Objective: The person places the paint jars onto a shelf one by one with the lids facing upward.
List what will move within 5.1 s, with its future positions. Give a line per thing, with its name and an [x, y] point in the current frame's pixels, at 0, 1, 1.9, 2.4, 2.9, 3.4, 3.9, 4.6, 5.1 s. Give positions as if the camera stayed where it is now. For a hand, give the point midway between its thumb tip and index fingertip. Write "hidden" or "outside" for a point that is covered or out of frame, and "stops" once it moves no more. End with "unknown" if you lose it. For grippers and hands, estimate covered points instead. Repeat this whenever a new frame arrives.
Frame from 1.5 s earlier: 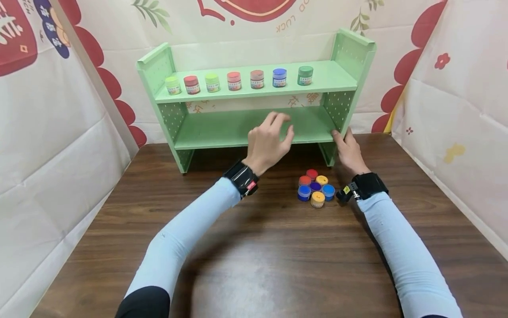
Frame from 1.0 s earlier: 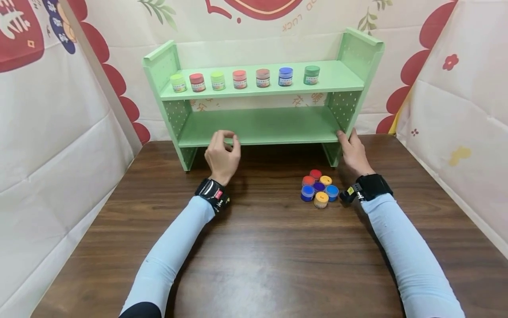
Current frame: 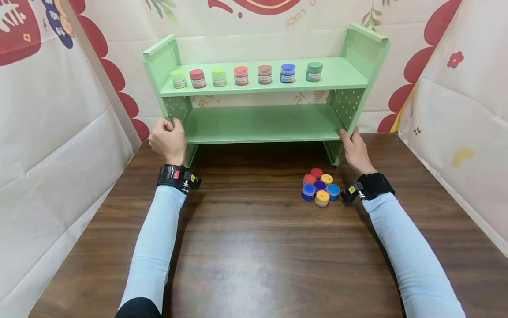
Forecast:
dark red paint jar: [317, 173] [317, 173] [317, 173] [317, 173] [316, 173] [318, 169] [318, 167] [318, 166] [321, 161]
right hand: [353, 123] [353, 124] [358, 124] [325, 152] [323, 171] [325, 165] [323, 168] [324, 163] [328, 157]

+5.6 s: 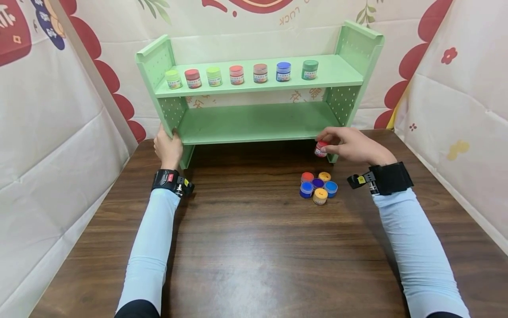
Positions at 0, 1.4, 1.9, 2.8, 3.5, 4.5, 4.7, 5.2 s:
dark red paint jar: [321, 149] [322, 124] [317, 120] stops
right hand: [328, 145] [327, 123] [324, 119] [331, 121] [329, 157] [329, 177] stops

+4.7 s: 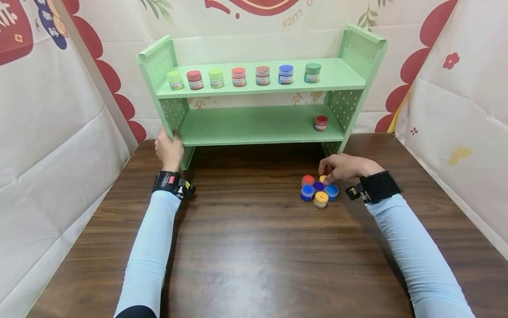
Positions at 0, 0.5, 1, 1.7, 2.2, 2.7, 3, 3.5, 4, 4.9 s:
yellow paint jar: [324, 180] [323, 179] [323, 176] [325, 174] [326, 175] [327, 174] [326, 174] [325, 173] [324, 172] [326, 158]
right hand: [330, 180] [329, 179] [330, 172] [332, 172] [329, 172] [332, 174] [332, 174] [331, 170] [330, 169] [333, 155]

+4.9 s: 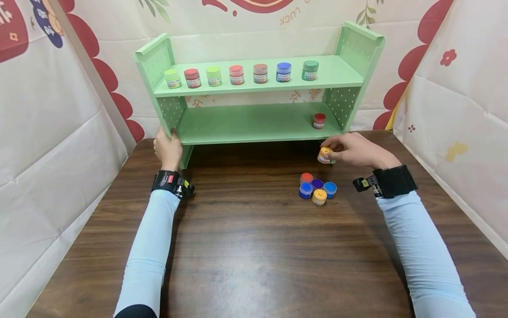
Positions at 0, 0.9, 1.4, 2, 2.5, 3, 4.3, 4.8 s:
yellow paint jar: [325, 155] [314, 130] [306, 119] stops
right hand: [332, 153] [323, 128] [313, 120] [306, 120] [308, 120] [315, 115] [330, 173] [333, 181]

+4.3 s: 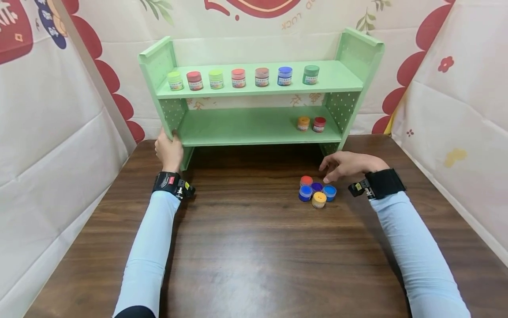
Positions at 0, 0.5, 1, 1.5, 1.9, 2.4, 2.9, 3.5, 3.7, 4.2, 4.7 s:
light blue paint jar: [329, 193] [329, 193] [329, 193] [329, 188] [326, 180] [324, 177] stops

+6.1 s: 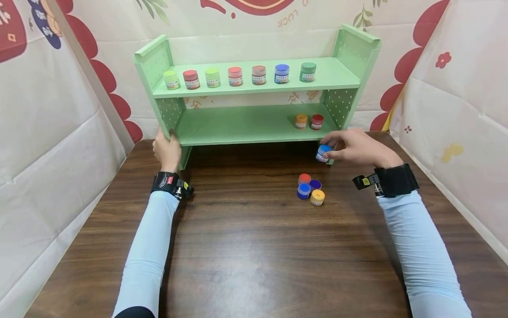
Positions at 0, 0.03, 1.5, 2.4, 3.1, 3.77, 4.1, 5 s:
light blue paint jar: [323, 154] [322, 154] [286, 125] stops
right hand: [333, 150] [332, 151] [292, 124] [290, 120] [303, 119] [310, 162] [312, 171] [315, 179]

